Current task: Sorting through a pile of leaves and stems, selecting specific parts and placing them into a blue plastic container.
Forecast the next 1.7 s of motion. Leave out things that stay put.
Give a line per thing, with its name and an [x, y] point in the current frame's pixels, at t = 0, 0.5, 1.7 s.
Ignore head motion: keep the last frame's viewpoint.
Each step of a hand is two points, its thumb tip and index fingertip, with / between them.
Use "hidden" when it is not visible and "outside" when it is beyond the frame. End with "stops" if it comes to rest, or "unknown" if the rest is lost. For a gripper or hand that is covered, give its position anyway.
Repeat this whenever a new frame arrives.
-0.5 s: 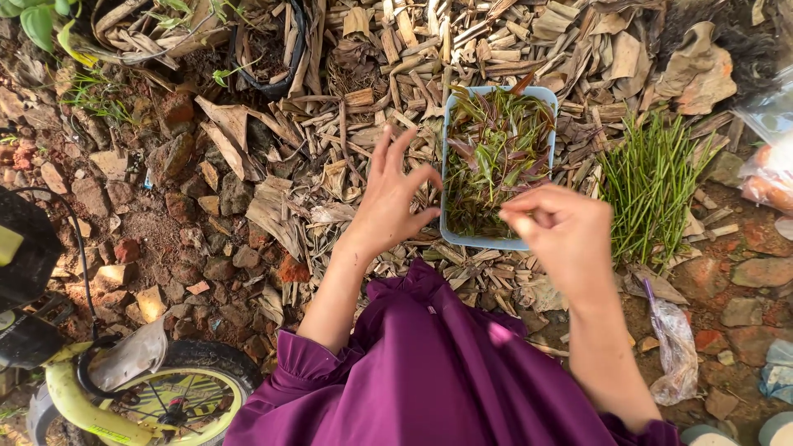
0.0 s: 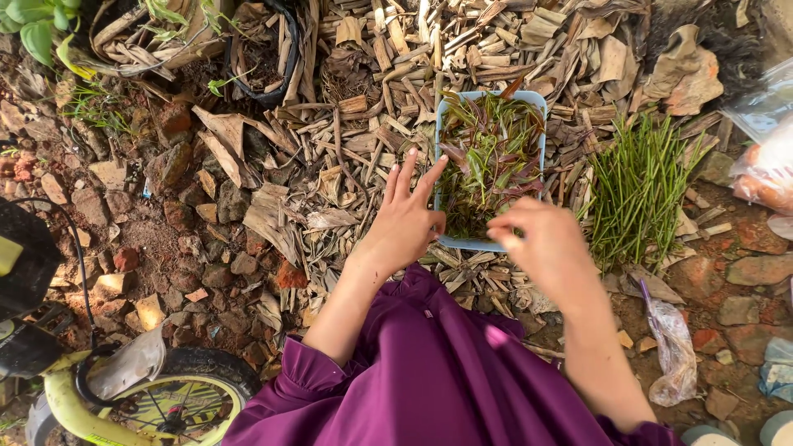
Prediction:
left hand: [433, 237]/[435, 235] [438, 202]/[426, 179] [425, 124]/[439, 132]
right hand: [495, 235]/[492, 225] [450, 247]/[457, 243] [523, 186]/[558, 174]

